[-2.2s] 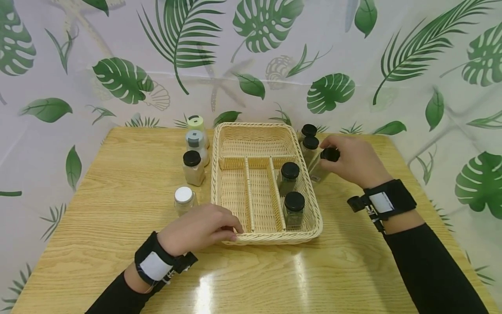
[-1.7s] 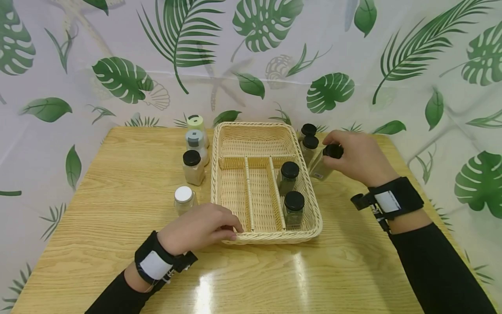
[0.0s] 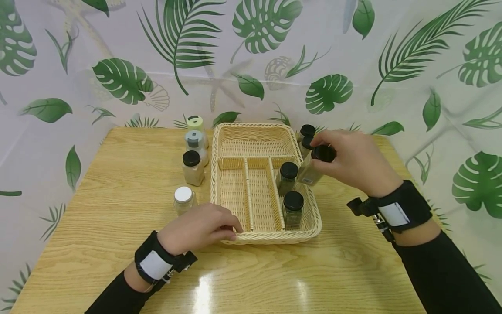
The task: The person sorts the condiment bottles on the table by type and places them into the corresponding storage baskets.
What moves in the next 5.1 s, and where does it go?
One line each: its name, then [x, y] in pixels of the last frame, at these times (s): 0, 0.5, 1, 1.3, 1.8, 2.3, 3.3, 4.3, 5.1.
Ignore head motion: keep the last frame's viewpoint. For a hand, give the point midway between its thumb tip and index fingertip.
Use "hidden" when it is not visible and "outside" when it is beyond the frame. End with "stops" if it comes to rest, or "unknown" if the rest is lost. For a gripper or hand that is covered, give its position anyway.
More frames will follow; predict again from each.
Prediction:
black-lidded glass jar of tan spice: [315, 166] [311, 168] [305, 171] [301, 172] [296, 172] [290, 173] [280, 182] [276, 194] [271, 200]
right hand: [316, 154] [311, 156] [304, 161] [301, 161] [296, 161] [290, 162] [281, 173] [277, 183] [272, 188]

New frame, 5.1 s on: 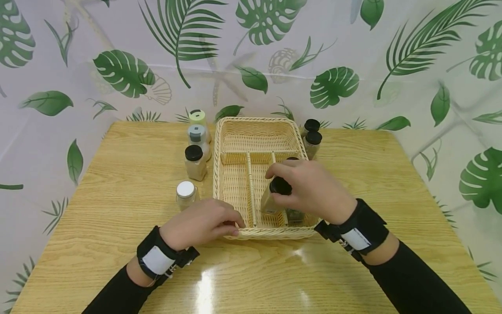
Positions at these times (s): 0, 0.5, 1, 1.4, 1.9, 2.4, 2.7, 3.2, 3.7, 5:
black-lidded glass jar of tan spice: [275, 196] [271, 198] [269, 201] [269, 204] stops
right hand: [275, 184] [273, 187] [270, 190] [269, 192] [268, 194] [268, 195] [268, 194] [283, 185] [313, 166] [310, 138]

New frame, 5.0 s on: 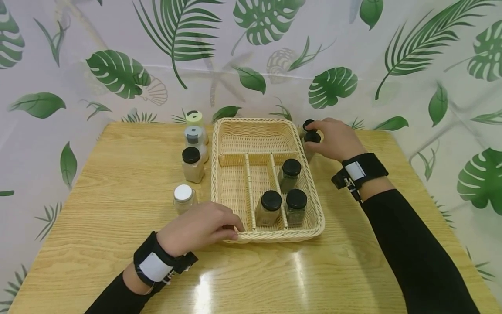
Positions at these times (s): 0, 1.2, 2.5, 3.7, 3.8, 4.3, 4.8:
black-lidded glass jar of greenish-beige spice: [310, 146] [308, 146] [313, 150] [319, 149] stops
right hand: [309, 139] [304, 140] [312, 143] [320, 140] stops

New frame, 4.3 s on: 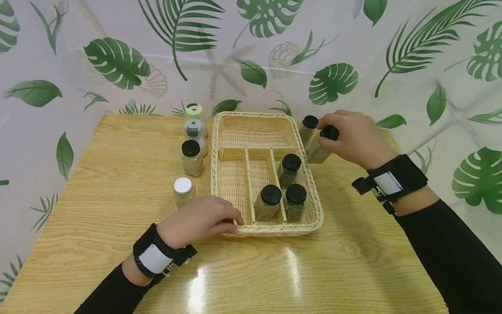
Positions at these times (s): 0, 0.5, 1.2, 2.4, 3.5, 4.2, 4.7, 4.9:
black-lidded glass jar of greenish-beige spice: [322, 145] [320, 145] [315, 145] [301, 149] [287, 153] [277, 157] [273, 158] [273, 158]
right hand: [322, 135] [321, 135] [315, 135] [301, 139] [289, 142] [278, 146] [275, 148] [274, 148]

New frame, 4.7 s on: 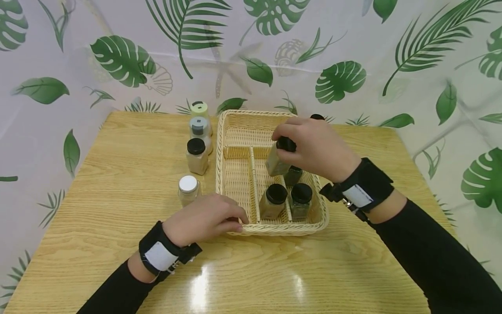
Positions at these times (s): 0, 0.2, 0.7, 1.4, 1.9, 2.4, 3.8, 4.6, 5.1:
black-lidded glass jar of greenish-beige spice: [279, 157] [278, 157] [277, 158] [277, 162] [275, 165] [274, 166] [271, 168] [271, 170] [269, 173]
right hand: [281, 147] [280, 147] [279, 148] [279, 152] [277, 155] [276, 157] [272, 160] [271, 164] [271, 168]

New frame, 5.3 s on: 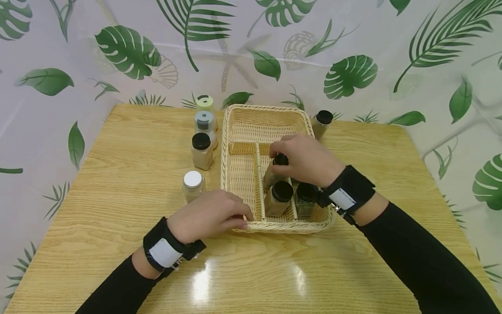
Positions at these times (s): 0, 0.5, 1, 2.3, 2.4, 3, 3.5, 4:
right hand: [277, 166] [277, 168] [276, 169] [323, 145] [325, 140] [320, 123] stops

